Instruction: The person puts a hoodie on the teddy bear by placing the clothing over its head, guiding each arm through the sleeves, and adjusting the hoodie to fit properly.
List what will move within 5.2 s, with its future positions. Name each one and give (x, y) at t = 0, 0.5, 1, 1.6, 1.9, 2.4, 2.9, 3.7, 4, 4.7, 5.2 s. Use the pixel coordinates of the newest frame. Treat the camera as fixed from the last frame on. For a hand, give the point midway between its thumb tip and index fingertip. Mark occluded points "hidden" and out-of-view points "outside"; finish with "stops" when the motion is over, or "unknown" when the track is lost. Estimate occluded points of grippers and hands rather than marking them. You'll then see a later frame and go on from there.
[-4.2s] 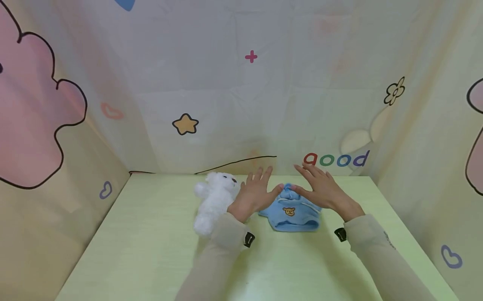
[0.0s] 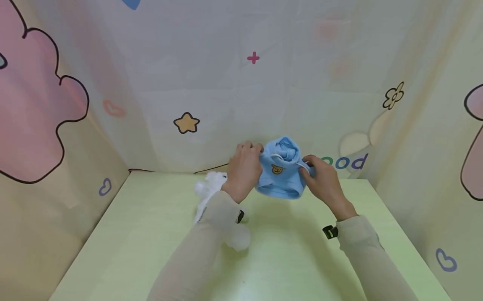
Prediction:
white teddy bear: (210, 192) (210, 192) (210, 192) (210, 192) (210, 192) (222, 217) (218, 215) (262, 220) (265, 222) (265, 218) (265, 218)
small blue hoodie: (281, 171) (260, 170) (244, 177) (232, 193) (230, 197) (225, 197) (222, 195) (253, 197) stops
left hand: (260, 156) (243, 153) (230, 159) (219, 172) (215, 176) (210, 179) (205, 182) (233, 190) (236, 193) (251, 207) (250, 209)
right hand: (300, 164) (281, 166) (266, 173) (254, 185) (251, 190) (245, 196) (241, 195) (273, 191) (276, 194) (274, 191) (266, 207)

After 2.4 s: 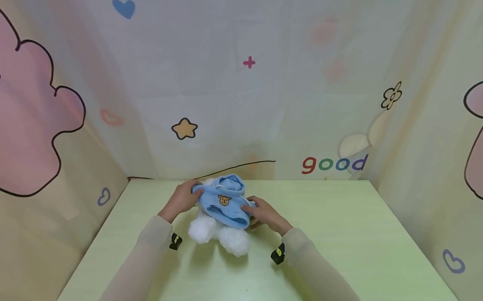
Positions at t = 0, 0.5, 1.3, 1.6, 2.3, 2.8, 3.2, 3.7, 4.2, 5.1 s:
white teddy bear: (219, 229) (215, 227) (260, 232) (264, 233) (266, 228) stops
small blue hoodie: (225, 202) (222, 201) (253, 202) (255, 204) (256, 205) (255, 206) (255, 204) (255, 204) (254, 196) (256, 175)
left hand: (209, 185) (204, 188) (233, 195) (236, 198) (252, 212) (251, 214) (242, 211) (246, 211) (247, 193) (249, 168)
right hand: (245, 200) (241, 200) (274, 195) (276, 198) (274, 195) (266, 212) (273, 209) (270, 209) (270, 192) (266, 171)

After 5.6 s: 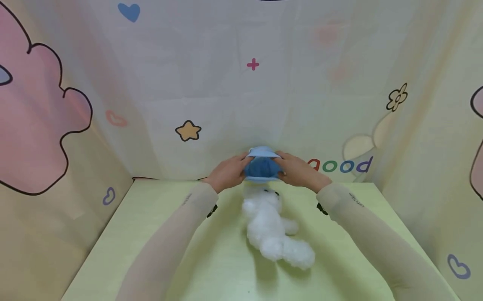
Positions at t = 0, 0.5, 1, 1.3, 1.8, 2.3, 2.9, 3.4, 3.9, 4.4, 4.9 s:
small blue hoodie: (262, 166) (264, 165) (263, 172) (262, 176) (262, 179) (262, 180) (262, 183) (262, 184) (263, 185) (264, 185) (259, 189)
left hand: (251, 164) (254, 171) (254, 180) (253, 184) (256, 188) (259, 191) (255, 194) (253, 192) (250, 196) (257, 198) (254, 200)
right hand: (274, 168) (276, 173) (275, 183) (274, 188) (273, 190) (274, 192) (273, 193) (271, 197) (270, 202) (272, 203) (268, 203)

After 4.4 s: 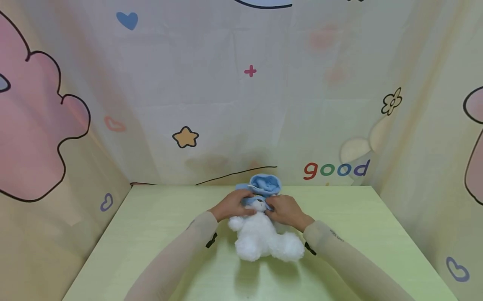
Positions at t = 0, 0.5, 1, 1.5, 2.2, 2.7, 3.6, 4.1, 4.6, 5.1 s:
white teddy bear: (260, 230) (257, 231) (258, 228) (258, 227) (256, 226) (255, 228) (256, 230) (258, 230) (247, 227) (240, 221)
small blue hoodie: (262, 188) (257, 192) (255, 191) (255, 190) (253, 192) (252, 194) (252, 197) (254, 194) (254, 187) (257, 180)
left hand: (256, 201) (252, 204) (246, 201) (243, 203) (241, 202) (241, 202) (243, 205) (243, 211) (236, 201) (233, 189)
right hand: (270, 206) (266, 206) (270, 202) (269, 199) (269, 204) (269, 205) (266, 206) (268, 203) (261, 203) (254, 200)

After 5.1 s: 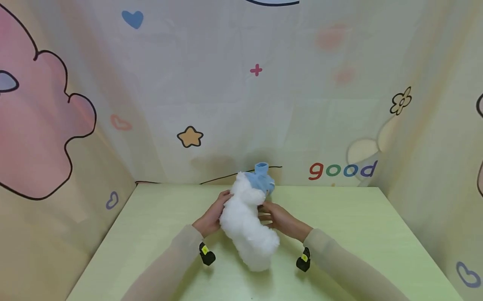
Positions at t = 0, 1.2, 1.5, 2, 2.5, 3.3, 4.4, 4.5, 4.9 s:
white teddy bear: (244, 221) (265, 227) (263, 229) (254, 231) (261, 237) (264, 229) stops
small blue hoodie: (261, 180) (257, 188) (255, 191) (254, 193) (257, 196) (260, 195) stops
left hand: (237, 189) (249, 194) (249, 195) (245, 202) (250, 203) (249, 196) (248, 206) stops
right hand: (259, 200) (273, 192) (272, 197) (267, 200) (269, 200) (276, 196) (271, 203) (270, 202) (273, 208)

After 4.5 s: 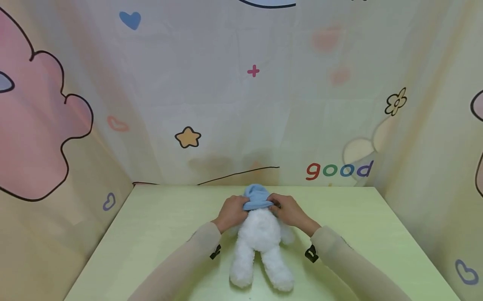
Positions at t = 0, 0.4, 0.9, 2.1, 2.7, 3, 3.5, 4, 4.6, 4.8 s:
white teddy bear: (261, 232) (260, 231) (259, 227) (262, 231) (260, 231) (261, 232) (260, 223) (257, 219) (258, 214) (257, 211)
small blue hoodie: (257, 197) (260, 197) (259, 194) (258, 203) (258, 203) (258, 202) (261, 197) (257, 193) (260, 188) (260, 185)
left hand: (246, 206) (248, 207) (249, 205) (253, 216) (254, 220) (250, 217) (256, 209) (241, 206) (246, 203) (247, 201)
right hand: (268, 202) (271, 208) (270, 206) (275, 216) (270, 220) (273, 219) (270, 213) (271, 197) stops

